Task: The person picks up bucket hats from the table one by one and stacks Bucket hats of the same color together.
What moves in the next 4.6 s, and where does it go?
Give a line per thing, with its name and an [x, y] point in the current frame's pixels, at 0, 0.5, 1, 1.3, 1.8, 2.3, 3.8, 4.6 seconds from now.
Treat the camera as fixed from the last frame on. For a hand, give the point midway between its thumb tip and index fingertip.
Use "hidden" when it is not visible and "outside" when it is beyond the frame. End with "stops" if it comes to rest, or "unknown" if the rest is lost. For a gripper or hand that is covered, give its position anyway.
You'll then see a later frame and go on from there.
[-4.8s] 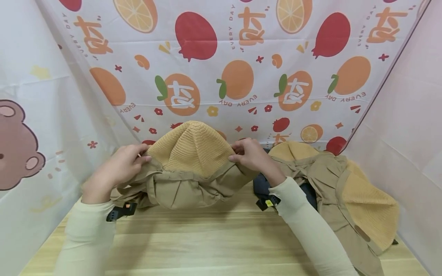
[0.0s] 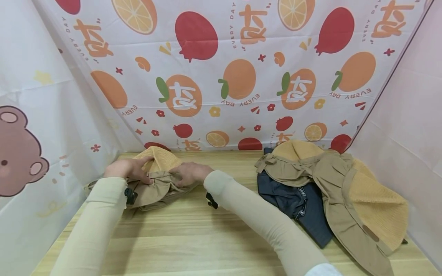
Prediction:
left hand: [140, 169] [140, 169] [140, 170] [140, 169] [156, 162] [198, 178] [197, 183] [194, 180]
right hand: [158, 179] [158, 181] [159, 180] [158, 179] [181, 178] [242, 180] [368, 232] [399, 210]

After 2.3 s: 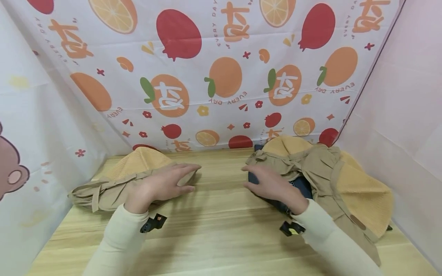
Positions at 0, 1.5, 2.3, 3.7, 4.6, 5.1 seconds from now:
yellow and khaki bucket hat with leather tag: [351, 195] [351, 195] [350, 194] [329, 168] [269, 184] [239, 190]
left hand: [186, 179] [186, 184] [182, 181] [179, 184] [185, 192] [185, 198]
right hand: [231, 178] [355, 223] [383, 200] [371, 163] [299, 155] [272, 157]

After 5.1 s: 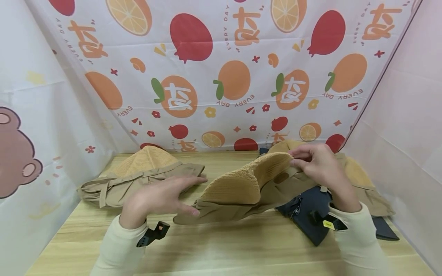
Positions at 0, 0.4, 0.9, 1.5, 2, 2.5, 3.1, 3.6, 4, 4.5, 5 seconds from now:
yellow and khaki bucket hat with leather tag: [245, 192] [236, 188] [228, 188] [221, 182] [216, 174] [211, 180] [210, 179] [209, 181] [208, 181] [203, 183] [184, 176]
left hand: [192, 197] [187, 199] [177, 187] [167, 180] [156, 173] [145, 176] [140, 175] [138, 175] [138, 175] [132, 175] [112, 165]
right hand: [278, 160] [268, 160] [259, 164] [258, 177] [256, 170] [258, 173] [258, 172] [256, 175] [255, 176] [252, 175] [233, 165]

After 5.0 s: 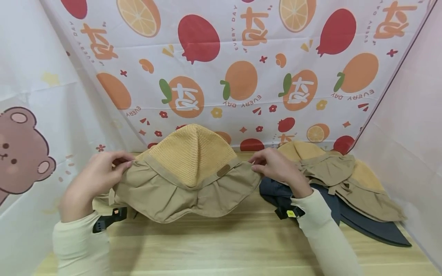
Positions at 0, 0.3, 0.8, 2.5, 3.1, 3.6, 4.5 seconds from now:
yellow and khaki bucket hat with leather tag: [190, 176] [178, 169] [157, 160] [149, 171] [154, 172] [154, 171] [162, 170]
left hand: [121, 163] [111, 157] [88, 149] [83, 168] [90, 172] [119, 155] [141, 162]
right hand: [239, 166] [225, 153] [206, 141] [189, 157] [189, 160] [173, 163] [167, 177]

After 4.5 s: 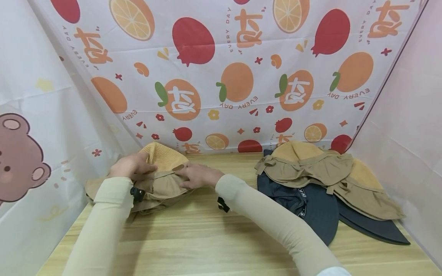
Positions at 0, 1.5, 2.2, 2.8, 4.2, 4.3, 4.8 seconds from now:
yellow and khaki bucket hat with leather tag: [159, 173] [161, 174] [160, 172] [149, 173] stops
left hand: [138, 166] [140, 169] [140, 165] [181, 168] [192, 190] stops
right hand: [164, 180] [165, 180] [170, 177] [208, 165] [314, 155] [314, 156] [311, 157]

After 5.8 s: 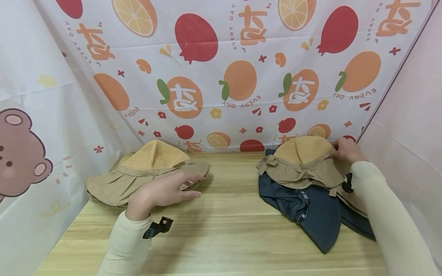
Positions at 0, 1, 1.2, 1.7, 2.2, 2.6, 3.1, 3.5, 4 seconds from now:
yellow and khaki bucket hat with bow: [305, 163] [311, 164] [313, 164] [312, 156] [307, 158] [287, 169] [262, 183] [255, 185] [247, 185]
left hand: [191, 189] [188, 189] [188, 189] [188, 188] [189, 190] [188, 188] [192, 184] [199, 184] [196, 185]
right hand: [320, 152] [324, 152] [325, 152] [326, 141] [319, 141] [305, 149] [283, 164] [278, 167] [270, 166]

